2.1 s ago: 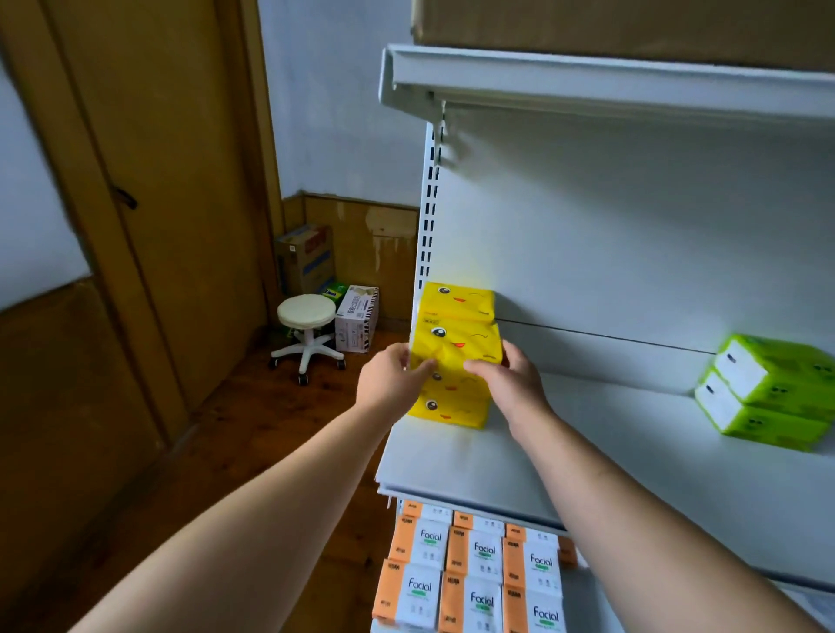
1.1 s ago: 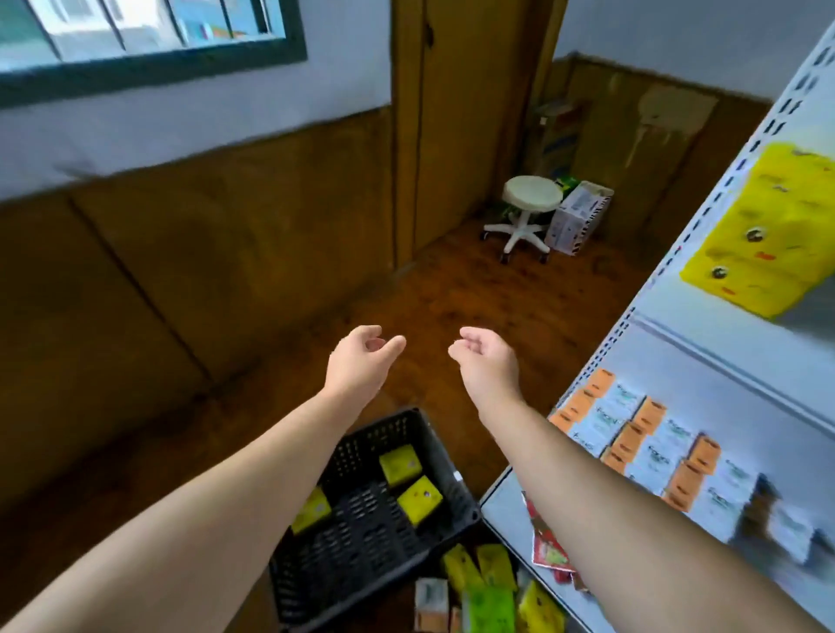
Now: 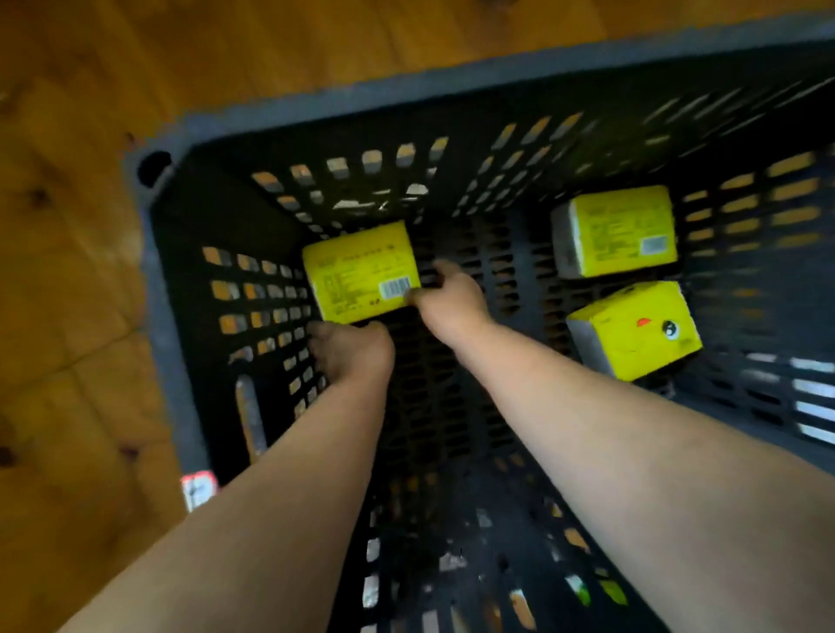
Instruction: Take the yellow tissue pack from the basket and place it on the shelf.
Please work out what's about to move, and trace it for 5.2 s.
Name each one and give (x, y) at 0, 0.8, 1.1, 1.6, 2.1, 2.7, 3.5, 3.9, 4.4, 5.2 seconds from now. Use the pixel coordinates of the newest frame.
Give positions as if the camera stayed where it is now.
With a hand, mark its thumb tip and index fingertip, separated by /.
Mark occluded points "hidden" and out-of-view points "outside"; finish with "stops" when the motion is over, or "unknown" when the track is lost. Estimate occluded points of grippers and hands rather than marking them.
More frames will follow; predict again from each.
yellow tissue pack: (361, 271) (515, 339) hidden hidden hidden hidden hidden hidden hidden hidden
left hand: (363, 326)/(326, 325) (440, 318)/(433, 334) unknown
right hand: (405, 288)/(425, 264) (602, 309)/(585, 314) unknown

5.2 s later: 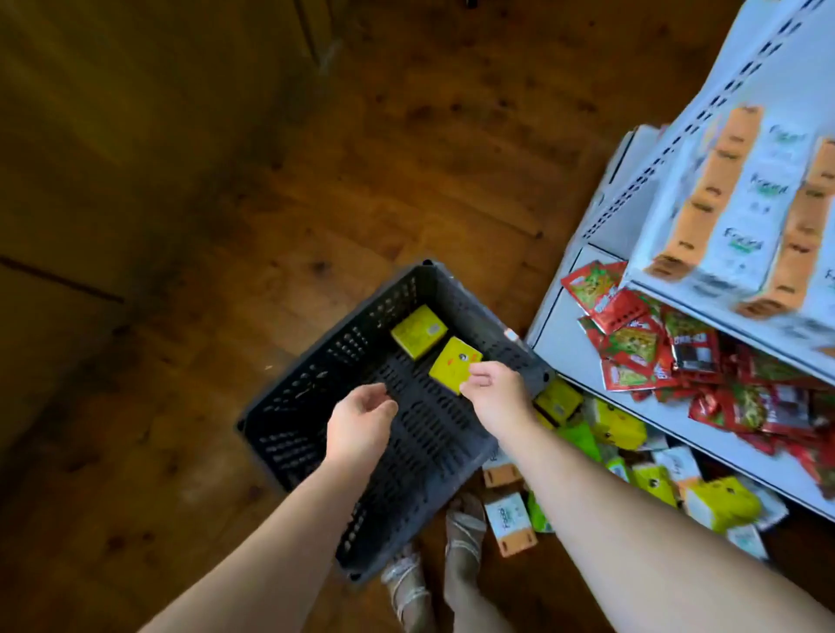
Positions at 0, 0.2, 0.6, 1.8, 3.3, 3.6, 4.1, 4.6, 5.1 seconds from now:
yellow tissue pack: (455, 364) (455, 364) (456, 365) (481, 227) hidden hidden hidden hidden hidden
left hand: (392, 396)/(386, 381) (409, 386)/(403, 379) (437, 384)/(432, 368) (467, 231)/(409, 205) unknown
right hand: (457, 386)/(464, 371) (450, 374)/(458, 373) (459, 379)/(471, 381) (533, 215)/(586, 204) unknown

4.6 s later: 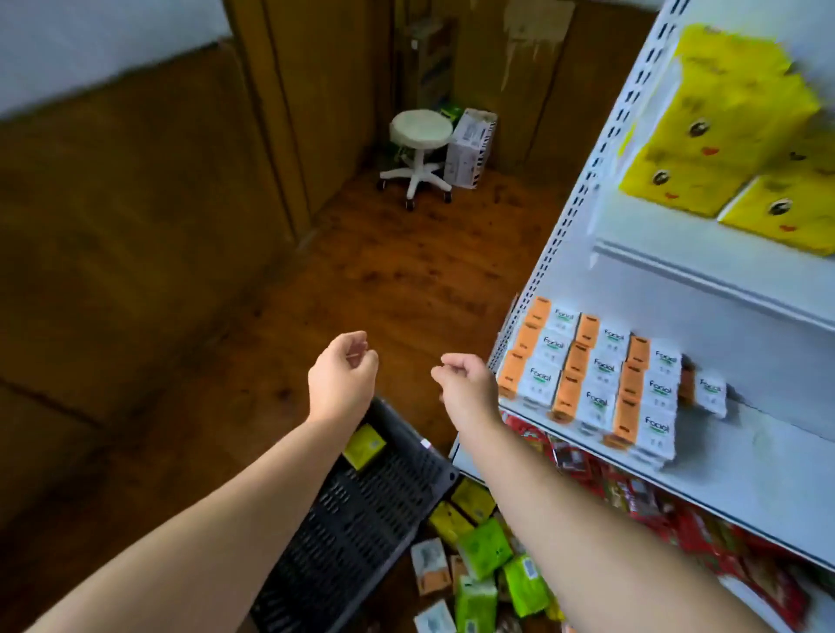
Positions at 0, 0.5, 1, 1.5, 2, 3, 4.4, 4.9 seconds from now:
yellow tissue pack: (363, 446) (363, 446) (360, 450) (348, 452) (340, 384) outside outside (828, 108)
left hand: (370, 343)/(361, 326) (334, 459)/(330, 456) (353, 465)/(352, 461) (299, 456)/(328, 469) (292, 413)/(306, 390) outside outside/(827, 85) outside
right hand: (432, 368)/(436, 359) (367, 458)/(372, 450) (368, 454)/(378, 444) (379, 416)/(377, 447) (368, 337)/(370, 362) outside outside outside

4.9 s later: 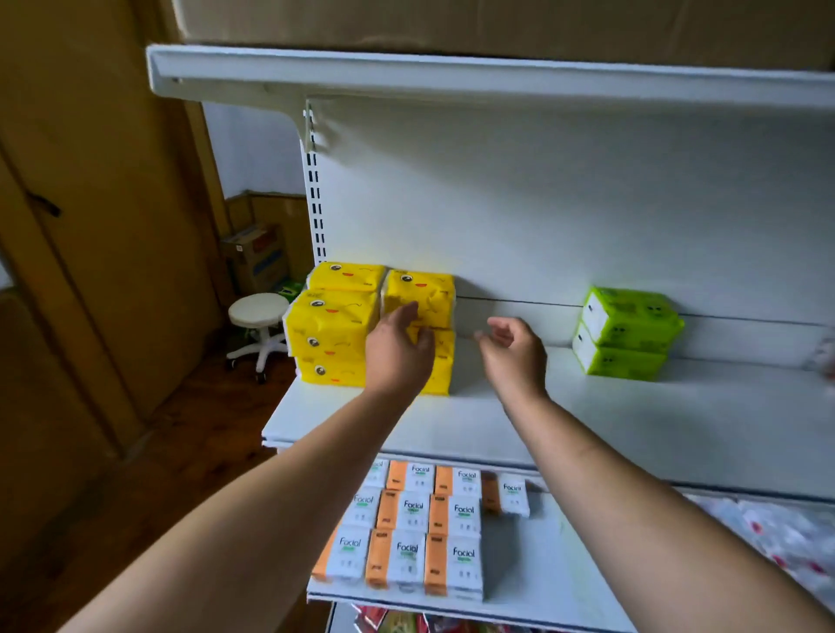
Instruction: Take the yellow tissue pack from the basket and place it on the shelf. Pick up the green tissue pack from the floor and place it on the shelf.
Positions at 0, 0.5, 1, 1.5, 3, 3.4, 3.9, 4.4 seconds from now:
green tissue pack: outside outside outside outside outside (390, 580) (557, 453) (652, 409)
left hand: (421, 326)/(412, 300) (369, 559)/(369, 509) outside outside outside (352, 623)/(342, 493) (516, 404)/(506, 429) (617, 405)/(612, 402)
right hand: (479, 335)/(485, 323) (428, 566)/(435, 540) outside outside outside (426, 554)/(437, 552) (604, 472)/(624, 485) (678, 415)/(714, 431)

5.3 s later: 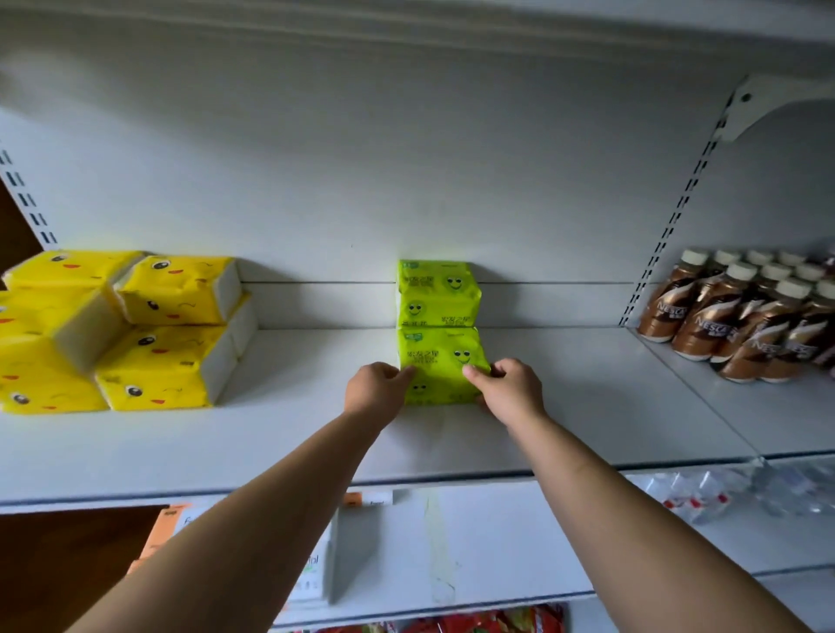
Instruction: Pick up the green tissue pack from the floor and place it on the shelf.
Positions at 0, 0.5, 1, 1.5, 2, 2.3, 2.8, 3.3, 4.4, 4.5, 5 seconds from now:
green tissue pack: (441, 365) (438, 383) stops
green tissue pack: outside outside outside outside outside outside outside outside (409, 378) (430, 364) (443, 332)
left hand: (411, 363)/(406, 389) (329, 468)/(335, 474) outside outside outside outside outside outside (387, 401)/(384, 410) (422, 390)/(390, 381) (422, 318)/(407, 336)
right hand: (460, 365)/(486, 384) (409, 474)/(413, 493) outside outside outside outside outside outside (428, 411)/(442, 400) (451, 386)/(463, 378) (457, 316)/(470, 324)

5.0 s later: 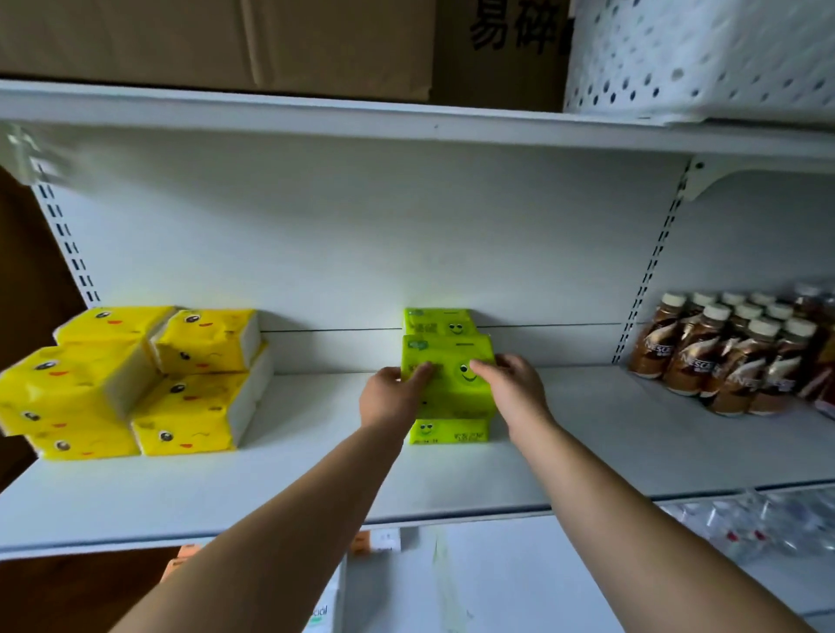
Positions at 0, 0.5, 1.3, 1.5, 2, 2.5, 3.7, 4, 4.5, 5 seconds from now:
green tissue pack: outside outside outside outside outside outside outside outside (482, 504) (553, 422)
left hand: (428, 362)/(415, 379) (437, 394)/(425, 388) (350, 541)/(340, 527) outside outside outside outside outside (463, 491)/(455, 476) (559, 443)/(544, 457)
right hand: (459, 360)/(471, 366) (457, 365)/(479, 358) (420, 512)/(454, 472) outside/(376, 630) outside outside outside outside (512, 472)/(511, 448) (548, 414)/(554, 408)

